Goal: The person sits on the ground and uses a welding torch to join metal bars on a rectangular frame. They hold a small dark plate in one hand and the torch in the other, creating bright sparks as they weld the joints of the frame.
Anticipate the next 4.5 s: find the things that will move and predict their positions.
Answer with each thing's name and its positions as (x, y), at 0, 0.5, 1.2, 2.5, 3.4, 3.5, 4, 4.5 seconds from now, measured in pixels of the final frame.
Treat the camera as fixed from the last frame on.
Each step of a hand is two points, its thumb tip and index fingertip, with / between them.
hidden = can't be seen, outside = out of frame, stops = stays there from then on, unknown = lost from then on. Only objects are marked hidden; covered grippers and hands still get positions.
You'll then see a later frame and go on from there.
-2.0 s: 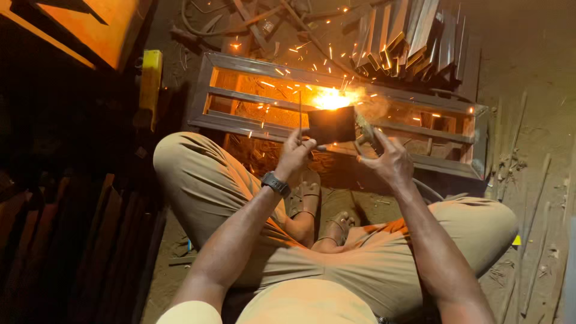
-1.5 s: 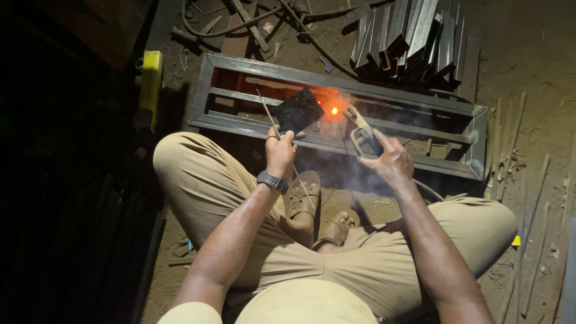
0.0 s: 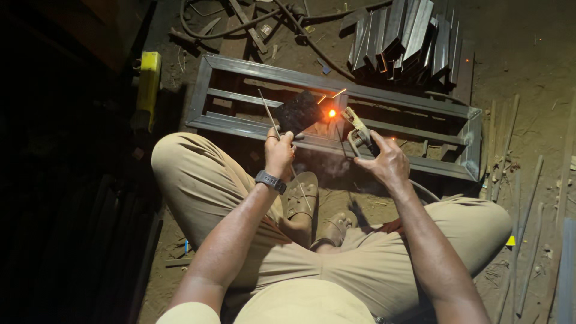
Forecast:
dark welding glass plate: (299, 113) (323, 124) (299, 112) hidden (314, 113) (326, 126) (336, 134) (289, 109)
welding torch (electrode holder): (359, 133) (359, 138) (360, 130) hidden (356, 132) (359, 137) (365, 140) (371, 129)
thin spare welding rod: (284, 147) (295, 146) (284, 146) hidden (289, 147) (296, 148) (304, 147) (275, 143)
left hand: (290, 132)/(285, 124) (307, 141)/(307, 129) (291, 131)/(285, 124) (312, 142)/(312, 130) (300, 134)/(298, 126) (309, 141)/(308, 132) (314, 149)/(318, 141) (282, 128)/(280, 125)

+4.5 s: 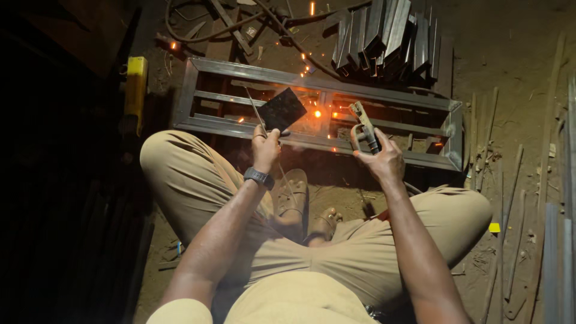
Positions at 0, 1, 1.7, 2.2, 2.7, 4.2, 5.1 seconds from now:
dark welding glass plate: (283, 110) (351, 139) (300, 110) (299, 110) (345, 135) (340, 141) (292, 110)
welding torch (electrode holder): (364, 128) hidden (360, 126) (357, 127) (369, 142) (367, 144) (359, 130)
thin spare welding rod: (269, 144) (310, 154) (284, 146) (285, 147) (308, 149) (304, 151) (281, 146)
left hand: (276, 129)/(274, 126) (323, 151)/(328, 139) (293, 129)/(289, 121) (293, 129)/(287, 121) (321, 148)/(323, 137) (317, 149)/(319, 139) (286, 129)/(281, 123)

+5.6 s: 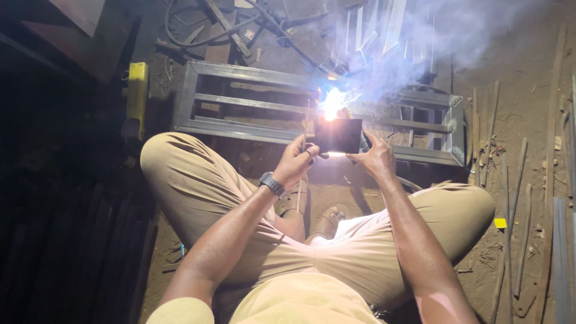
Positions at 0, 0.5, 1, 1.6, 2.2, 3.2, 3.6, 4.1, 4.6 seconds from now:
dark welding glass plate: (338, 135) (316, 118) (292, 112) (338, 132) (297, 112) (336, 130) (314, 115) (290, 113) (334, 131)
welding torch (electrode holder): (365, 140) (360, 124) (353, 127) (363, 139) (356, 126) (363, 137) (356, 123) (354, 127) (360, 135)
thin spare welding rod: (304, 151) (291, 150) (280, 148) (304, 151) (283, 147) (303, 149) (292, 148) (280, 148) (301, 150)
left hand: (317, 148)/(318, 138) (303, 136)/(301, 127) (286, 131)/(281, 125) (317, 145)/(318, 138) (290, 131)/(286, 124) (316, 145)/(317, 137) (300, 134)/(298, 127) (285, 130)/(281, 126) (314, 143)/(315, 135)
right hand: (347, 157)/(365, 129) (350, 146)/(371, 121) (348, 153)/(367, 127) (347, 154)/(366, 128) (349, 151)/(369, 124) (346, 152)/(363, 124) (349, 146)/(369, 121) (349, 152)/(367, 126) (347, 153)/(366, 128)

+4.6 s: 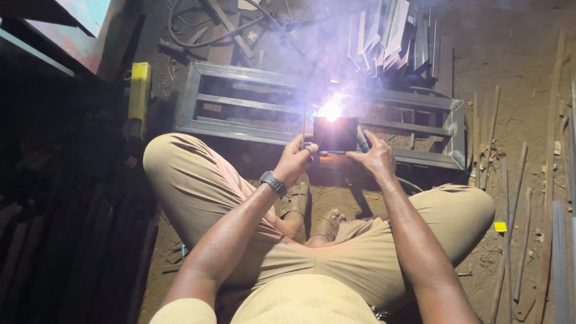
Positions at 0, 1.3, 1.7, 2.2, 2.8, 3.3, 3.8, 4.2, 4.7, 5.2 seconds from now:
dark welding glass plate: (336, 134) (300, 114) (331, 126) (340, 136) (292, 112) (332, 128) (335, 134) (294, 114) (297, 114) (338, 130)
welding torch (electrode holder): (362, 139) (355, 129) (358, 135) (357, 132) (355, 128) (358, 136) (361, 140) (356, 130) (355, 129) (364, 138)
thin spare welding rod: (302, 152) (284, 149) (299, 151) (290, 149) (281, 148) (299, 151) (302, 153) (283, 149) (285, 150) (304, 151)
left hand: (315, 146)/(317, 138) (292, 133)/(288, 126) (312, 142)/(313, 134) (315, 146)/(318, 140) (286, 130)/(281, 125) (312, 142)/(313, 135) (313, 145)/(315, 135) (289, 131)/(284, 126) (291, 132)/(287, 128) (318, 143)/(319, 136)

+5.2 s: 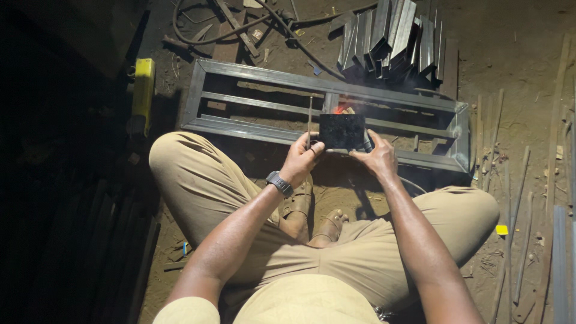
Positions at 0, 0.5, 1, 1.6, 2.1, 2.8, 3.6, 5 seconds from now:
dark welding glass plate: (342, 131) (341, 132) (296, 112) (304, 115) (343, 136) (297, 114) stops
welding torch (electrode holder): (367, 140) (368, 140) (361, 130) (359, 131) (368, 143) (362, 132) (359, 131) (366, 132)
thin spare welding rod: (308, 151) (308, 152) (285, 148) (290, 149) (311, 151) (285, 149) stops
left hand: (322, 144)/(323, 137) (321, 144)/(321, 134) (291, 130)/(287, 126) (297, 132)/(292, 126) (322, 148)/(322, 136) (292, 132)/(287, 127) stops

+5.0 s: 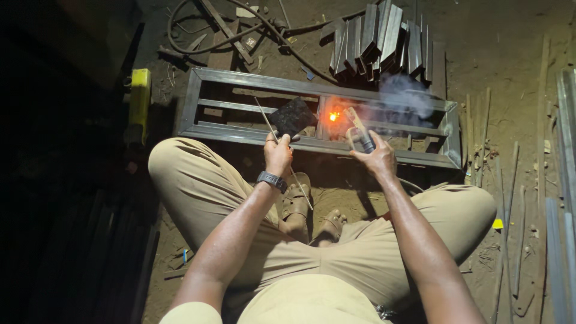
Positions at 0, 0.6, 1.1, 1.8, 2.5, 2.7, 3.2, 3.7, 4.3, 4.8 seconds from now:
dark welding glass plate: (292, 118) (276, 116) (269, 123) (315, 142) (311, 143) (284, 133) (301, 135) (325, 153) (294, 134) (296, 135)
welding torch (electrode holder): (359, 131) (354, 143) (347, 147) (345, 154) (344, 147) (342, 148) (341, 150) (350, 160) (345, 149) (344, 150)
thin spare welding rod: (283, 153) (273, 157) (270, 166) (286, 166) (286, 169) (274, 167) (281, 168) (292, 171) (280, 168) (281, 169)
left hand: (287, 135)/(283, 130) (273, 137)/(269, 132) (267, 144)/(259, 141) (297, 158)/(297, 151) (297, 157)/(296, 151) (279, 152)/(277, 148) (290, 154)/(288, 147) (306, 164)/(307, 158) (285, 153)/(282, 149) (287, 154)/(283, 148)
right hand: (351, 155)/(372, 131) (349, 167)/(369, 140) (345, 172)/(361, 145) (338, 175)/(353, 147) stops

